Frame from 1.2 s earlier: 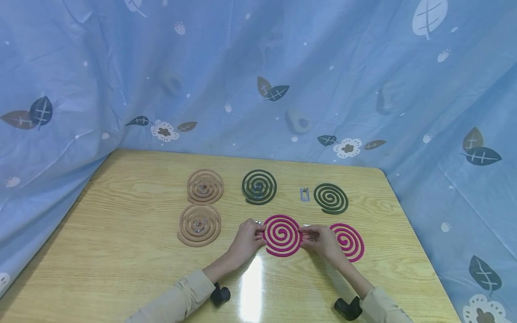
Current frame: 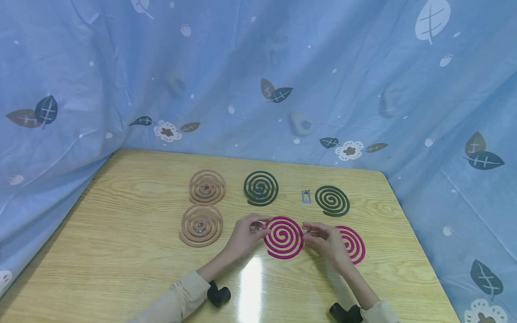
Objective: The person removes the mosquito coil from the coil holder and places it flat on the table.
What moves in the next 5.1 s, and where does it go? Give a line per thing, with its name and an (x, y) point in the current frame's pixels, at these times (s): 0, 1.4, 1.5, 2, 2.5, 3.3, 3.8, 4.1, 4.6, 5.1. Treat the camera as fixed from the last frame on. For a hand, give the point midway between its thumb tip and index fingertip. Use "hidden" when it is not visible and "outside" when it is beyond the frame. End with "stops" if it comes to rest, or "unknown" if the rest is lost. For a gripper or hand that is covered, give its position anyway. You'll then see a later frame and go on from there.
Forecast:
dark green mosquito coil: (261, 188) (261, 188) (261, 188) (261, 188) (261, 188) (263, 188) (267, 187) (270, 187) (277, 190) (283, 192)
left hand: (272, 226) (252, 184) (251, 184) (248, 186) (248, 188) (250, 187) (254, 187) (257, 187) (263, 191) (269, 193)
right hand: (305, 233) (283, 197) (282, 196) (277, 190) (277, 189) (280, 190) (284, 190) (287, 190) (294, 194) (301, 195)

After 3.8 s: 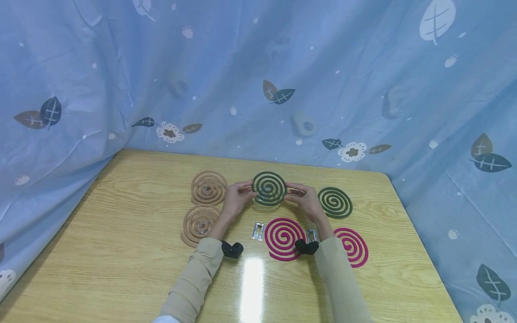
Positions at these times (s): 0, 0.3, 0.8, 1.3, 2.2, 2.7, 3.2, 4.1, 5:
dark green mosquito coil: (269, 188) (272, 188) (279, 191) (285, 194) (286, 198) stops
left hand: (256, 188) (259, 189) (264, 192) (271, 195) (272, 199) (272, 198) stops
right hand: (286, 192) (289, 192) (296, 195) (303, 197) (304, 202) (304, 201) (303, 201) (302, 201) (306, 194)

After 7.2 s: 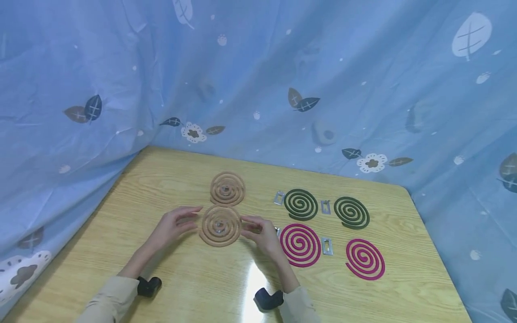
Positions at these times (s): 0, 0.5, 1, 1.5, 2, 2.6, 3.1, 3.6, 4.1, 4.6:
tan mosquito coil: (220, 225) (220, 226) (219, 226) (219, 226) (226, 225) (236, 226) (245, 230) (248, 231) (248, 237) (246, 235)
left hand: (199, 218) (206, 222) (205, 223) (204, 221) (209, 223) (219, 226) (228, 230) (231, 232) stops
right hand: (242, 227) (240, 227) (237, 227) (238, 227) (246, 226) (257, 229) (264, 235) (267, 239) stops

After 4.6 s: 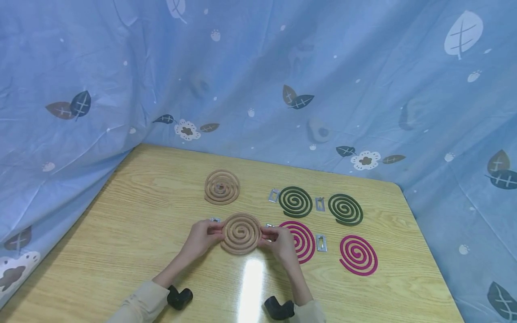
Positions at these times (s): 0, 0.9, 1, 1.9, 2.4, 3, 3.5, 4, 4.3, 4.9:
left hand: (225, 233) (225, 230) (225, 230) (217, 221) (209, 196) (207, 185) (209, 180) (209, 183) stops
right hand: (260, 239) (258, 237) (258, 237) (259, 222) (251, 207) (240, 189) stops

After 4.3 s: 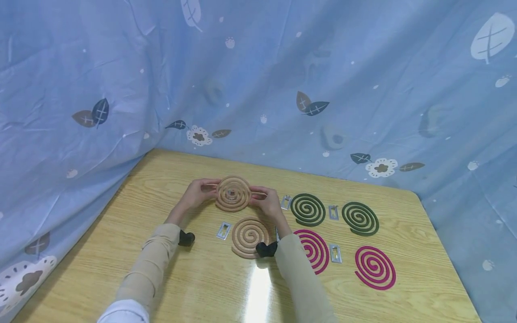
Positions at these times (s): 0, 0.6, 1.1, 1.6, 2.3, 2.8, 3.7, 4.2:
tan mosquito coil: (233, 193) (235, 194) (241, 195) (251, 198) (257, 199) (253, 198) stops
left hand: (220, 189) (221, 191) (227, 192) (238, 194) (244, 196) (241, 193) (241, 194) (237, 199)
right hand: (251, 195) (253, 197) (259, 198) (270, 200) (275, 202) (271, 200) stops

